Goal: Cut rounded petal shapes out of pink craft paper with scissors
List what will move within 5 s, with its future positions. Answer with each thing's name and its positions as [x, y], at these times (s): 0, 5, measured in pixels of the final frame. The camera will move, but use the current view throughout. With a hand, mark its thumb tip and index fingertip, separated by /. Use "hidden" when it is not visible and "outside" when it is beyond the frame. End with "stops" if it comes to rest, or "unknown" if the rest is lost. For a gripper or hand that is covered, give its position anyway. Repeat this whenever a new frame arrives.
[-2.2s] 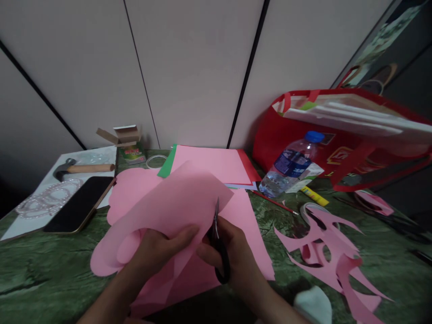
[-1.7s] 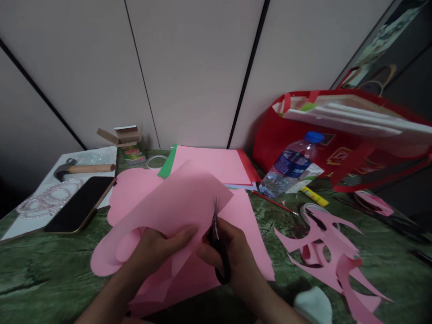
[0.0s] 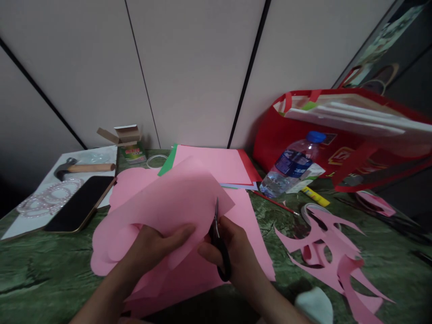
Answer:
left hand: [193, 220]/[189, 217] [173, 204]/[179, 201]
right hand: [192, 250]/[208, 238] [196, 236]/[206, 227]

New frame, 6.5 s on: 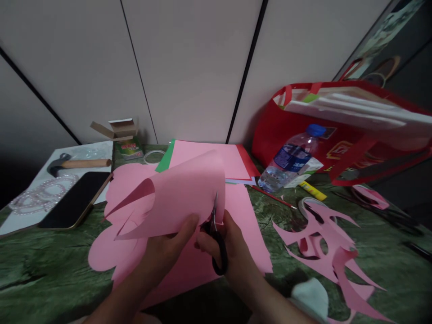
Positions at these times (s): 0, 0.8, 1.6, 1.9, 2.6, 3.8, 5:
left hand: [194, 216]/[193, 218] [190, 211]/[191, 214] [191, 211]/[189, 218] [194, 214]/[194, 213] [193, 214]/[191, 209] [186, 211]/[183, 218] [195, 213]/[194, 210]
right hand: [196, 231]/[203, 218] [194, 230]/[205, 217] [191, 237]/[202, 220] [189, 244]/[203, 217] [189, 240]/[202, 216] [191, 236]/[202, 217] [184, 244]/[204, 221]

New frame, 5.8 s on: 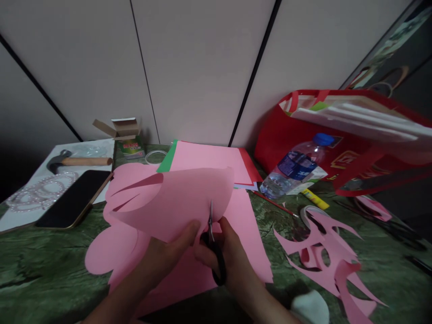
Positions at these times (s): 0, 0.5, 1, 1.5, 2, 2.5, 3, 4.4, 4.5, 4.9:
pink craft paper sheet with curved cutouts: [179, 202] [179, 200] [182, 199] [183, 203] [184, 203] [184, 202] [185, 201] [190, 199] [188, 200] [192, 202]
left hand: [195, 219]/[191, 225] [194, 220]/[192, 228] [190, 218]/[184, 234] [197, 219]/[193, 214] [196, 219]/[197, 215] [194, 219]/[191, 218] [193, 219]/[187, 227] [192, 215]/[190, 213] [193, 214]/[189, 209] [196, 219]/[194, 208]

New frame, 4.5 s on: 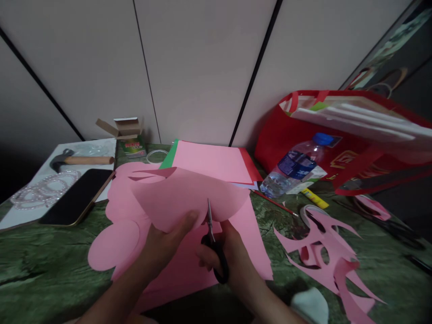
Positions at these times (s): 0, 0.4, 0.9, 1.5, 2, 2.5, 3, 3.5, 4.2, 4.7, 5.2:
pink craft paper sheet with curved cutouts: [190, 197] [194, 199] [194, 199] [194, 197] [196, 198] [197, 198] [196, 197] [200, 198] stops
right hand: [192, 244]/[205, 218] [192, 252]/[205, 224] [191, 251]/[206, 231] [190, 250]/[204, 230] [194, 251]/[206, 235] [191, 252]/[204, 248] [192, 250]/[200, 239] [193, 247]/[206, 241] [194, 248]/[206, 243] [195, 247]/[206, 246] [195, 246]/[202, 246]

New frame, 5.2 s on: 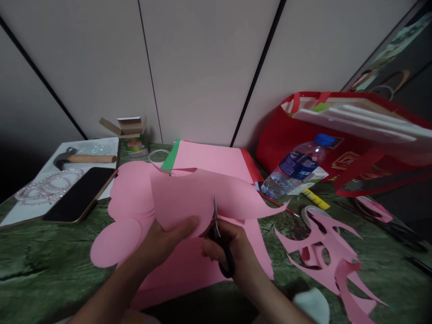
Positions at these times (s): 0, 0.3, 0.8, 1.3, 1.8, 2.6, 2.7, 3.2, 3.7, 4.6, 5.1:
pink craft paper sheet with curved cutouts: [204, 196] [206, 196] [209, 195] [206, 198] [207, 197] [207, 197] [207, 198] [206, 195] [205, 192] [211, 192] [212, 192]
left hand: [196, 213]/[197, 208] [195, 213]/[195, 210] [195, 211]/[194, 215] [202, 214]/[198, 212] [202, 215]/[199, 207] [201, 217]/[201, 210] [201, 216]/[201, 212] [199, 217]/[197, 211] [197, 215]/[196, 210] [202, 216]/[201, 218] [204, 215]/[200, 215]
right hand: [197, 242]/[204, 243] [197, 242]/[203, 242] [197, 240]/[204, 244] [196, 250]/[205, 241] [194, 249]/[206, 240] [195, 250]/[205, 240] [195, 249]/[205, 240] [195, 247]/[203, 242] [193, 249]/[205, 244] [196, 253]/[202, 237] [195, 257]/[205, 239]

